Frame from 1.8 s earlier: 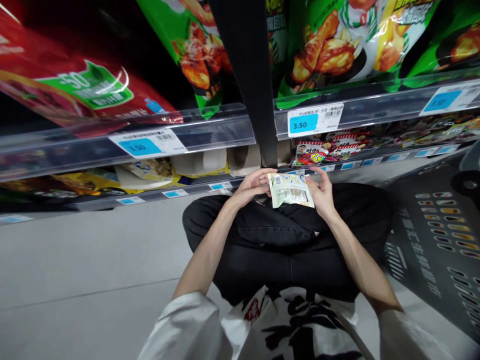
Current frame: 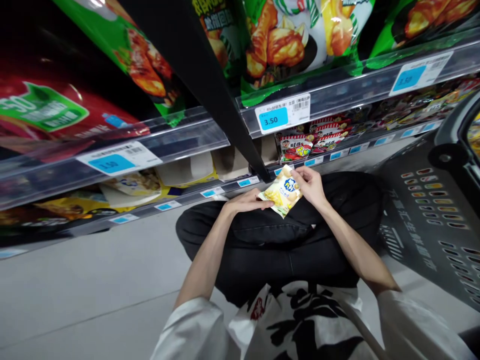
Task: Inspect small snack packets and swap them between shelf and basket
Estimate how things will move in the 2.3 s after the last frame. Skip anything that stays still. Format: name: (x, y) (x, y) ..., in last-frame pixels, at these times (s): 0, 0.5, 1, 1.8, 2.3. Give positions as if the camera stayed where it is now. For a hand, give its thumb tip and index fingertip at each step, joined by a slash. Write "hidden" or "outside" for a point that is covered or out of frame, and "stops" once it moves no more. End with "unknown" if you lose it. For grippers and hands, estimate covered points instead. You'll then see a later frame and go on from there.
left hand: (273, 205)/(260, 211) (270, 213)/(266, 207) (270, 213)/(265, 209) (267, 202)/(277, 176) (289, 208)/(270, 178)
right hand: (291, 172)/(292, 176) (288, 174)/(290, 178) (288, 174)/(289, 178) (293, 171)/(296, 174) (288, 186)/(293, 186)

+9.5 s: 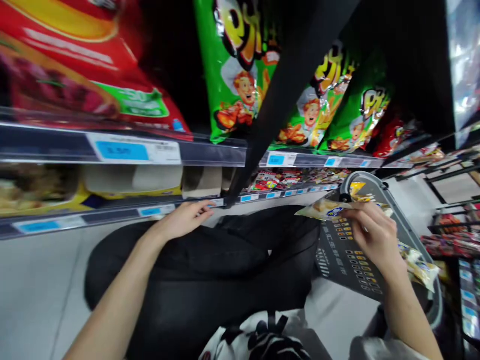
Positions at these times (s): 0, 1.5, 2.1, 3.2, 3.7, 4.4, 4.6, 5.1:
small pale yellow snack packet with blue logo: (326, 210) (254, 211) (254, 213) (255, 215) (255, 215) (252, 216) (257, 217) (253, 216)
left hand: (216, 212)/(216, 206) (257, 231)/(247, 217) (256, 233)/(250, 227) (257, 237)/(251, 234) (258, 238)/(252, 232) (256, 238)/(252, 225) (258, 240)/(255, 230) (256, 239)/(257, 227)
right hand: (355, 220)/(343, 220) (262, 195)/(263, 192) (261, 197)/(262, 192) (261, 197)/(261, 193) (260, 198)/(261, 193) (260, 199)/(260, 193) (258, 199)/(260, 192) (255, 199)/(256, 195)

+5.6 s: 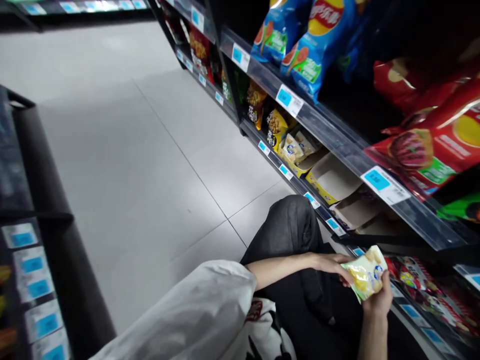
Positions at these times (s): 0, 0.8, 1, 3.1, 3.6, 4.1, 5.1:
left hand: (356, 289)/(358, 278) (353, 286)/(355, 266) (349, 279)/(351, 260) unknown
right hand: (383, 271)/(370, 262) (373, 267)/(371, 270) (378, 269)/(370, 268) (339, 263)/(332, 261) (336, 262)/(331, 259) (334, 264)/(331, 261) (329, 258)/(326, 256)

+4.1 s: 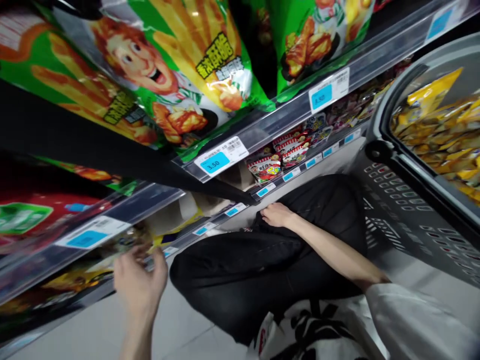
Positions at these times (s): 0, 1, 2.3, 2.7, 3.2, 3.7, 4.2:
right hand: (263, 218)/(265, 217) (261, 219)/(263, 218) (263, 220)/(266, 218) (262, 227)/(264, 223) outside outside unknown

